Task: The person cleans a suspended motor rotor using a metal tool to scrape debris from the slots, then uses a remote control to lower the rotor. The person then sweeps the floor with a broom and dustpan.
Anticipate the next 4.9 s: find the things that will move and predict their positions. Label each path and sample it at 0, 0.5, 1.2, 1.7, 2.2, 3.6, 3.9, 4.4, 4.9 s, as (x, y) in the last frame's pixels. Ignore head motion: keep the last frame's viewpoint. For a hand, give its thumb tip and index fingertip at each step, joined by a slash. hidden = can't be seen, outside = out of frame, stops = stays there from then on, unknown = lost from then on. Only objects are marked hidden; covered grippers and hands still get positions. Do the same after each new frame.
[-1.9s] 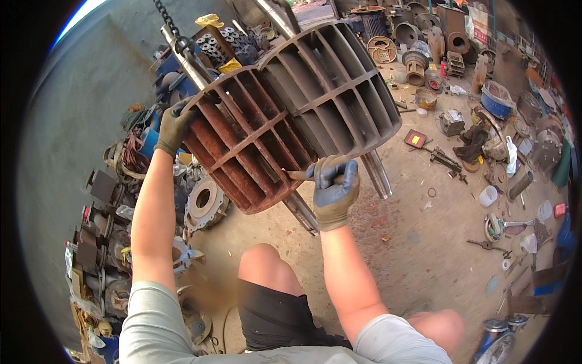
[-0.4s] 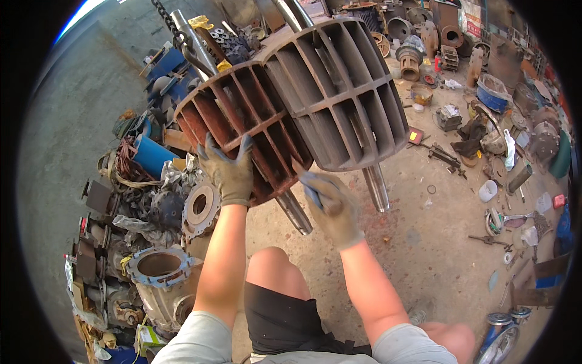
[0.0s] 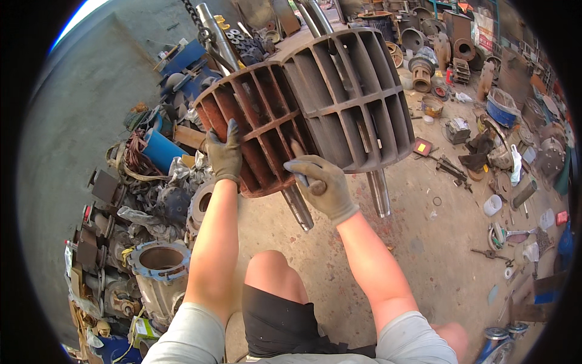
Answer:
metal scraping chisel: (305, 166) (295, 149) (292, 152) (300, 160) (294, 165) (310, 189) (325, 183) (323, 176) (307, 147)
right hand: (301, 176)/(292, 163) (291, 162)/(284, 151) (284, 163)/(280, 151) (296, 168)/(292, 161) (293, 177)/(290, 176) (315, 201)/(309, 201) (324, 199)/(318, 197) (320, 181)/(316, 181) (308, 160)/(303, 160)

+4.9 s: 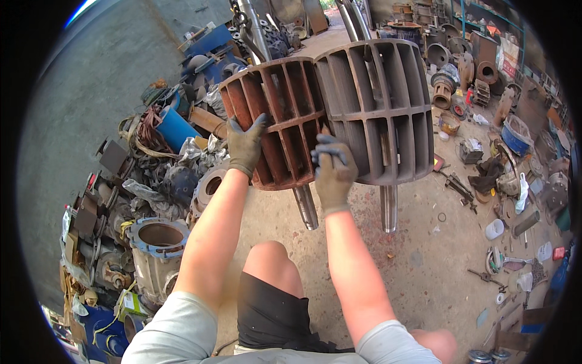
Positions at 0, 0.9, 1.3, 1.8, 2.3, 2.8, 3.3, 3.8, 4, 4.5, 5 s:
rusty red rotor with shaft: (276, 125) (272, 124) (268, 122) (266, 124) (278, 131) (285, 128) (290, 125) (288, 124) (284, 125) (278, 120) (270, 119)
metal scraping chisel: (330, 144) (335, 174) (323, 187) (314, 155) (327, 122) (340, 108) (326, 107) (328, 103) (325, 107) (320, 132) (304, 119)
left hand: (265, 118)/(247, 113) (254, 120)/(242, 114) (243, 118)/(238, 112) (248, 119)/(241, 113) (263, 123)/(251, 114) (276, 119)/(260, 113) (280, 117)/(263, 111) (281, 114)/(263, 110) (279, 115)/(261, 109) (258, 116)/(248, 108) (254, 118)/(246, 108)
right hand: (329, 157)/(325, 157) (328, 170)/(325, 163) (312, 188)/(320, 177) (305, 157)/(312, 143) (312, 126)/(319, 111) (335, 100)/(333, 91) (328, 99)/(324, 90) (316, 104)/(311, 93) (326, 106)/(323, 96) (325, 159)/(320, 138) (286, 139)/(287, 134)

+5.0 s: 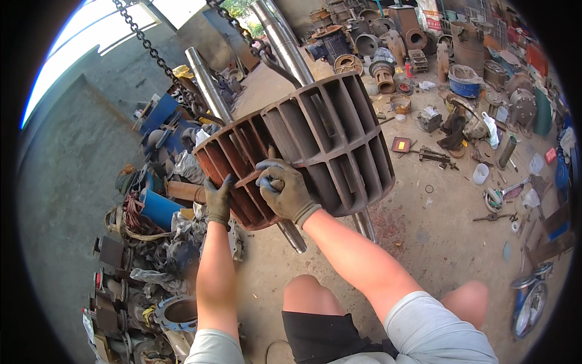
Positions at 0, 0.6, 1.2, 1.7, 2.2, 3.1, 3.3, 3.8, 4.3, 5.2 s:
rusty red rotor with shaft: (244, 173) (245, 174) (246, 173) (252, 173) (250, 173) (241, 191) (248, 192) (255, 168) (254, 159) (280, 194)
metal scraping chisel: (274, 166) (274, 161) (273, 141) (295, 147) (316, 153) (340, 201) (406, 239) (478, 278) (432, 281) hidden
left hand: (230, 177)/(219, 171) (231, 176)/(221, 170) (237, 173)/(225, 167) (243, 170)/(230, 165) (244, 165)/(222, 160) (233, 168)/(198, 162) (220, 134)/(199, 124) (209, 128)/(209, 117) (223, 148)/(221, 135) (93, 17)/(102, 20)
right hand: (266, 188)/(264, 184) (264, 171)/(256, 166) (258, 157)/(249, 153) (266, 137)/(259, 132) (298, 182)/(295, 187) (321, 225)/(319, 225) (389, 261)/(383, 259) (475, 282)/(472, 278) (433, 267)/(432, 264) outside

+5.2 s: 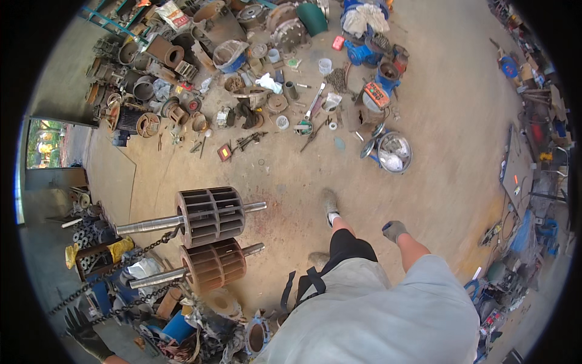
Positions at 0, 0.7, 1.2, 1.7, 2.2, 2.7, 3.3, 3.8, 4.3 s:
rusty red rotor with shaft: (215, 265) (215, 265) (215, 265) (215, 265) (216, 256) (219, 265) (250, 257) (294, 268) (348, 276)
grey rotor with shaft: (211, 216) (211, 216) (211, 216) (211, 216) (178, 235) (179, 254) (208, 269) (251, 294) (303, 316)
orange hoist remote control: (376, 96) (376, 96) (374, 96) (360, 138) (394, 245) (420, 290) (443, 302) (465, 296) (493, 274)
black lifting chain sling with hooks: (105, 276) (105, 276) (105, 276) (105, 276) (77, 290) (98, 284) (124, 298) (181, 330) (300, 357)
left hand: (77, 334)/(73, 325) (76, 329)/(78, 326) (87, 338)/(86, 336) (89, 325)/(82, 316) (71, 300)/(58, 295) unknown
right hand: (383, 231)/(385, 230) (366, 132)/(379, 118) (372, 108)/(382, 98) (376, 141)/(359, 138) (405, 236)/(394, 229) (428, 283)/(419, 277) (443, 297)/(439, 292) (464, 291)/(458, 287) (491, 269)/(484, 264)

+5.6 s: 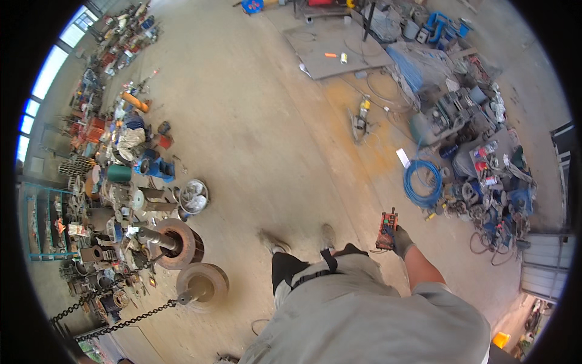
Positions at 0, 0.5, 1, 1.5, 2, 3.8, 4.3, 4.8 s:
rusty red rotor with shaft: hidden (179, 251) (190, 301) (208, 307) (213, 271) (291, 84) (283, 76) (277, 70)
grey rotor with shaft: hidden (220, 289) (239, 310) (254, 310) (263, 281) (328, 95) (319, 89) (311, 85)
orange hoist remote control: (387, 230) (352, 200) (359, 206) (376, 227) (395, 221) (401, 142) (414, 179) (412, 215)
black lifting chain sling with hooks: hidden (113, 312) (155, 330) (124, 335) (112, 309) outside outside (231, 0)
right hand: (387, 227)/(386, 226) (353, 195)/(347, 197) (356, 200)/(353, 204) (383, 224)/(373, 218) (395, 216)/(393, 213) (407, 137)/(392, 136) (413, 172)/(415, 172) (410, 206)/(411, 208)

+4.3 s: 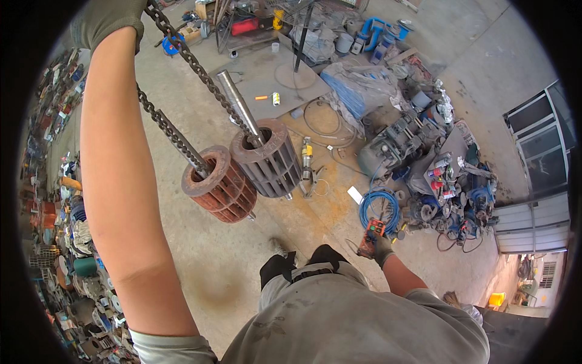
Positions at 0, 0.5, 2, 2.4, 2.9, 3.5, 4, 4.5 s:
rusty red rotor with shaft: (222, 194) (211, 177) (157, 170) (209, 141) hidden hidden hidden hidden
grey rotor with shaft: (259, 169) (249, 159) (183, 177) (200, 155) (200, 155) (200, 155) (200, 155) hidden
orange hoist remote control: (372, 238) (374, 263) (360, 257) (343, 223) (320, 226) (325, 213) (325, 215) (339, 219)
yellow hydraulic gear puller: (306, 164) (306, 164) (306, 164) (306, 164) (306, 164) (297, 169) (296, 171) (332, 196)
black lifting chain sling with hooks: (146, 103) (132, 102) (87, 136) (133, 100) hidden hidden hidden hidden
right hand: (370, 232)/(372, 229) (372, 256)/(372, 256) (366, 247)/(363, 250) (343, 218)/(345, 214) (320, 222)/(320, 224) (327, 210)/(324, 213) (325, 211)/(324, 213) (341, 217)/(339, 219)

